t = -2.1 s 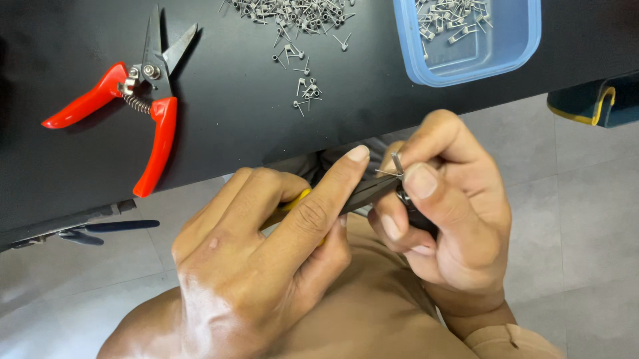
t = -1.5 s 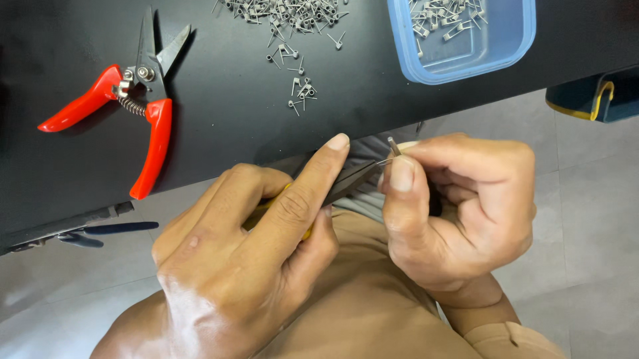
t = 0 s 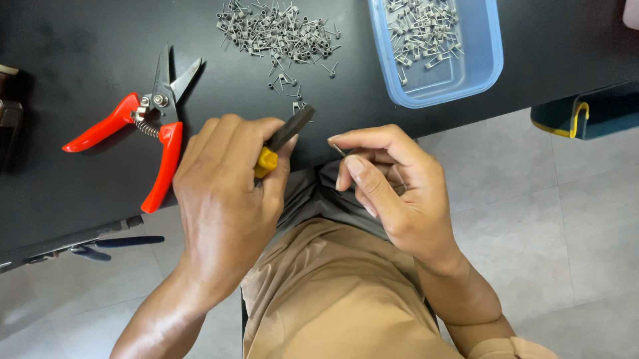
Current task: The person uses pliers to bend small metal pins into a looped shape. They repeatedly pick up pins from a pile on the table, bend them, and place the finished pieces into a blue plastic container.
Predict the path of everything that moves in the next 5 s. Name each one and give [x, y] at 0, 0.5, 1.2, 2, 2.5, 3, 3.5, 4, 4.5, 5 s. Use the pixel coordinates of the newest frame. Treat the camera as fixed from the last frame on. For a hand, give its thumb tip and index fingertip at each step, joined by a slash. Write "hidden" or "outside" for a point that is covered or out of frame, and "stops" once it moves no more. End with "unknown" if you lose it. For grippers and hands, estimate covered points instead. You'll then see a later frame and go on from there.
yellow-handled pliers: [273, 149] [222, 144] [232, 175] [289, 201] [308, 217] [308, 225] [308, 223] [313, 225] [312, 218] [302, 214]
black-handled metal rod tool: [365, 174] [355, 177] [335, 189] [380, 182] [390, 194] [389, 214] [378, 207] [380, 215] [385, 199] [406, 195]
small coiled metal pin: hidden hidden hidden [345, 159] [360, 170] [368, 190] [365, 184] [368, 187] [375, 179] [391, 177]
left hand: [286, 136]/[280, 135] [229, 137]/[231, 138] [255, 159]/[246, 155] [295, 196]/[308, 152] [312, 212]/[323, 171] [316, 217]/[332, 182] [297, 210]/[327, 176] [312, 208]/[333, 177] [296, 203]/[329, 169] [296, 198]/[315, 165]
right hand: [352, 161]/[337, 145] [341, 168]/[324, 153] [319, 180]/[311, 173] [349, 157]/[353, 153] [370, 177]/[381, 165] [385, 189]/[380, 190] [386, 195]/[382, 182] [384, 188]/[385, 189] [390, 167]/[392, 173] [411, 167]/[415, 172]

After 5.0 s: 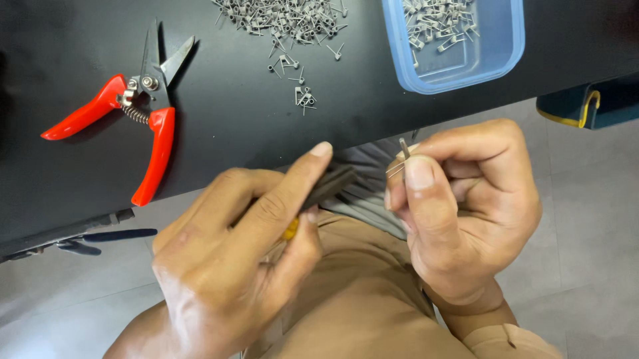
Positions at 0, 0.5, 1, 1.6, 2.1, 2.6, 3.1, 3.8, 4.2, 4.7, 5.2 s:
yellow-handled pliers: [303, 206] [286, 108] [254, 162] [298, 182] [314, 206] [311, 213] [323, 210] [325, 213] [326, 216] [262, 92] [247, 136]
black-handled metal rod tool: [415, 185] [414, 142] [348, 190] [400, 164] [408, 179] [404, 201] [398, 195] [408, 199] [421, 193] [456, 122] [355, 166]
small coiled metal pin: hidden hidden hidden [361, 140] [376, 153] [382, 173] [388, 170] [397, 178] [402, 174] hidden hidden
small coiled metal pin: hidden hidden hidden [275, 65] [275, 65] [275, 65] [275, 65] [275, 65] [275, 65] [288, 85] [302, 107]
left hand: [295, 189]/[317, 153] [290, 115]/[298, 85] [304, 140]/[295, 148] [310, 180]/[326, 131] [324, 200]/[335, 152] [316, 199]/[338, 163] [311, 194]/[348, 159] [310, 192]/[344, 164] [302, 199]/[344, 161] [266, 90]/[278, 59] [286, 109]/[286, 109]
right hand: [421, 156]/[425, 161] [409, 118]/[401, 77] [340, 162]/[305, 145] [366, 145]/[379, 133] [387, 164]/[397, 147] [402, 172]/[391, 171] [413, 179]/[406, 169] [412, 163]/[400, 176] [419, 168]/[427, 163] [462, 93]/[480, 34] [349, 139]/[313, 118]

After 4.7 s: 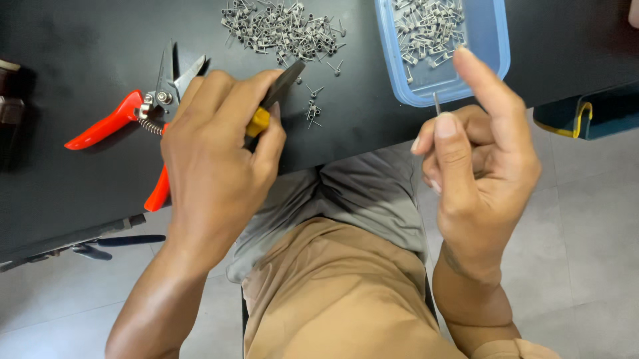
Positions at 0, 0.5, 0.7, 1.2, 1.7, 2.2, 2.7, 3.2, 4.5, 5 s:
yellow-handled pliers: [265, 110] [250, 150] [251, 179] [272, 194] [309, 200] [313, 217] [306, 214] [318, 216] [253, 129] [255, 113]
black-handled metal rod tool: [443, 138] [349, 178] [362, 192] [370, 187] [398, 178] [389, 203] [388, 187] [385, 207] [439, 150] [379, 153]
small coiled metal pin: [288, 104] [300, 125] [311, 152] [340, 160] [365, 156] [375, 176] [375, 159] [372, 178] [432, 126] hidden
small coiled metal pin: [291, 80] [291, 80] [291, 80] [291, 80] [291, 80] [291, 80] [291, 80] [291, 80] [291, 80] [307, 124]
left hand: [268, 108]/[279, 80] [286, 126]/[285, 126] [301, 157]/[295, 155] [315, 177]/[313, 158] [311, 196]/[326, 150] [314, 205]/[333, 171] [307, 207]/[323, 171] [313, 201]/[339, 167] [263, 119]/[275, 96] [271, 106]/[259, 107]
right hand: [447, 111]/[463, 58] [344, 153]/[311, 134] [360, 170]/[323, 150] [355, 171]/[341, 149] [374, 163]/[385, 148] [392, 178]/[387, 172] [400, 174]/[387, 160] [388, 181]/[386, 178] [450, 120]/[449, 138] [373, 141]/[356, 115]

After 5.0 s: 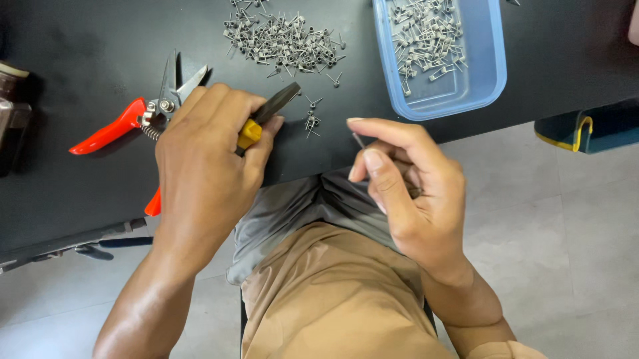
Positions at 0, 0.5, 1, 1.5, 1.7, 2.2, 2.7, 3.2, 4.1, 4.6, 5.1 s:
yellow-handled pliers: [257, 123] [270, 201] [271, 192] [304, 209] [312, 216] [308, 226] [317, 225] [323, 232] [321, 224] [270, 107] [298, 173]
black-handled metal rod tool: [377, 166] [353, 216] [378, 179] [385, 190] [393, 197] [395, 224] [390, 211] [394, 223] [405, 209] [447, 149] [372, 188]
small coiled metal pin: [307, 141] [326, 198] [340, 159] [353, 169] [364, 172] [373, 198] [380, 186] [381, 197] [385, 194] hidden hidden
small coiled metal pin: hidden [299, 91] [299, 91] [299, 91] [299, 91] [299, 91] [299, 91] [299, 91] [299, 91] [299, 91] [326, 131]
left hand: [273, 116]/[261, 117] [314, 184]/[310, 186] [300, 187]/[303, 157] [300, 201]/[316, 160] [308, 209]/[322, 169] [310, 212]/[335, 184] [302, 209]/[335, 179] [329, 223]/[350, 192] [307, 212]/[335, 177] [282, 101]/[280, 83] [322, 136]/[326, 131]
right hand: [371, 154]/[355, 127] [338, 190]/[310, 183] [344, 167]/[350, 156] [361, 179]/[376, 163] [372, 182]/[385, 169] [390, 196]/[385, 197] [403, 197]/[400, 185] [401, 198]/[398, 194] [402, 187]/[412, 186] [453, 125]/[460, 82] [368, 161]/[340, 130]

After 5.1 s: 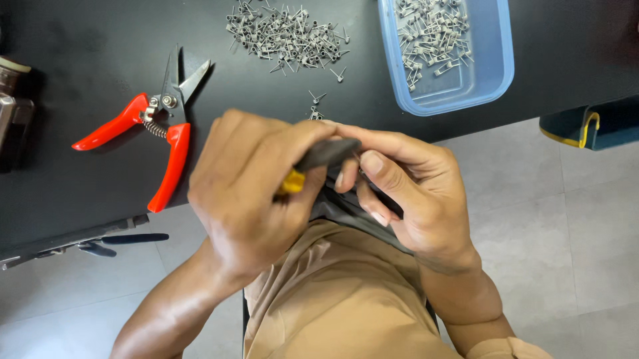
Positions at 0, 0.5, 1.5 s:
yellow-handled pliers: [300, 172] [315, 226] [328, 207]
black-handled metal rod tool: [374, 186] [398, 201] [413, 196]
small coiled metal pin: [328, 128] [359, 173] [379, 171]
left hand: [324, 134]/[328, 129] [335, 205]/[353, 185] [321, 202]/[340, 161]
right hand: [371, 160]/[342, 128] [377, 191]/[354, 167] [387, 181]/[397, 160]

